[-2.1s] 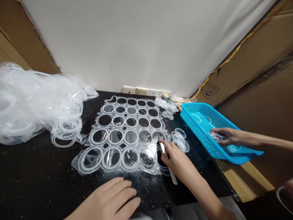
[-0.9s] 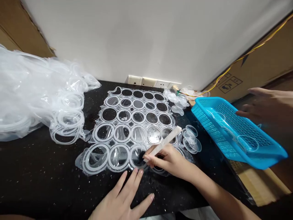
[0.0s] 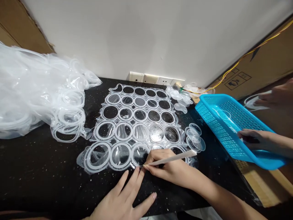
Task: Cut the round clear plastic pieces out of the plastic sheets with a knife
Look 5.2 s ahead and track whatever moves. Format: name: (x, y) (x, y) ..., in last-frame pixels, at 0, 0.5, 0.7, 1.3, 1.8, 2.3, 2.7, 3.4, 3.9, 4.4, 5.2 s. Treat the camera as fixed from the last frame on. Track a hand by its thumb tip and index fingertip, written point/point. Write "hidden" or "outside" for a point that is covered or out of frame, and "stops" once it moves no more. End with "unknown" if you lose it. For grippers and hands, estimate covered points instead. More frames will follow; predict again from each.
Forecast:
white-handled craft knife: (169, 159) (167, 194) (166, 194) (185, 163) (226, 118) (168, 157) (170, 162) (161, 197) (177, 162) (173, 162) (177, 166)
round clear plastic piece: (140, 155) (140, 155) (140, 155) (150, 132) (186, 119) stops
left hand: (147, 213)/(159, 191) (146, 206)/(158, 189) (147, 204)/(159, 190) (149, 212)/(159, 191) (146, 209)/(159, 191) (147, 216)/(159, 192) (148, 219)/(158, 191) (147, 205)/(160, 189) outside/(160, 189) (149, 216)/(159, 191) (143, 208)/(156, 190)
right hand: (146, 166)/(148, 170) (147, 174)/(146, 175) (147, 172)/(145, 173) (158, 141)/(156, 143) (198, 115)/(198, 118) (143, 167)/(145, 170) (145, 168)/(146, 171) (145, 175)/(143, 174) (149, 166)/(151, 171) (150, 162)/(148, 165) (161, 142)/(143, 133)

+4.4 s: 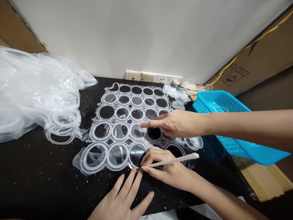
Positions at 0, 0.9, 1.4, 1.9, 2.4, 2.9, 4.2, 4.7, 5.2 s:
white-handled craft knife: (169, 161) (174, 164) (185, 160) (174, 154) (163, 127) (164, 137) (217, 102) (152, 125) (142, 127)
round clear plastic piece: (137, 131) (137, 131) (137, 131) (137, 131) (137, 131) (137, 131) (192, 108) (188, 112) (188, 112)
left hand: (146, 215)/(156, 190) (141, 207)/(154, 189) unknown
right hand: (147, 162)/(145, 164) (159, 141)/(139, 132) (151, 158)/(152, 161) (149, 150)/(152, 155) (143, 134)/(145, 137) (142, 138)/(143, 140) (190, 103)/(194, 107) (130, 133)/(132, 135) (122, 136)/(123, 139)

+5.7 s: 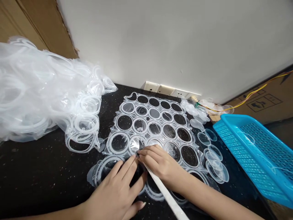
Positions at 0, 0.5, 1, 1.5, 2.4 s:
white-handled craft knife: (162, 188) (182, 144) (254, 158) (153, 141) (139, 187)
round clear plastic piece: (136, 145) (151, 128) (213, 155) (206, 156) (206, 156)
left hand: (146, 199)/(146, 172) (141, 202)/(147, 175) (136, 198)/(143, 170) (126, 194)/(131, 167) (130, 199)/(128, 168)
right hand: (143, 162)/(140, 162) (162, 128)/(159, 129) (214, 144)/(214, 147) (128, 148)/(130, 151) (121, 156)/(122, 157)

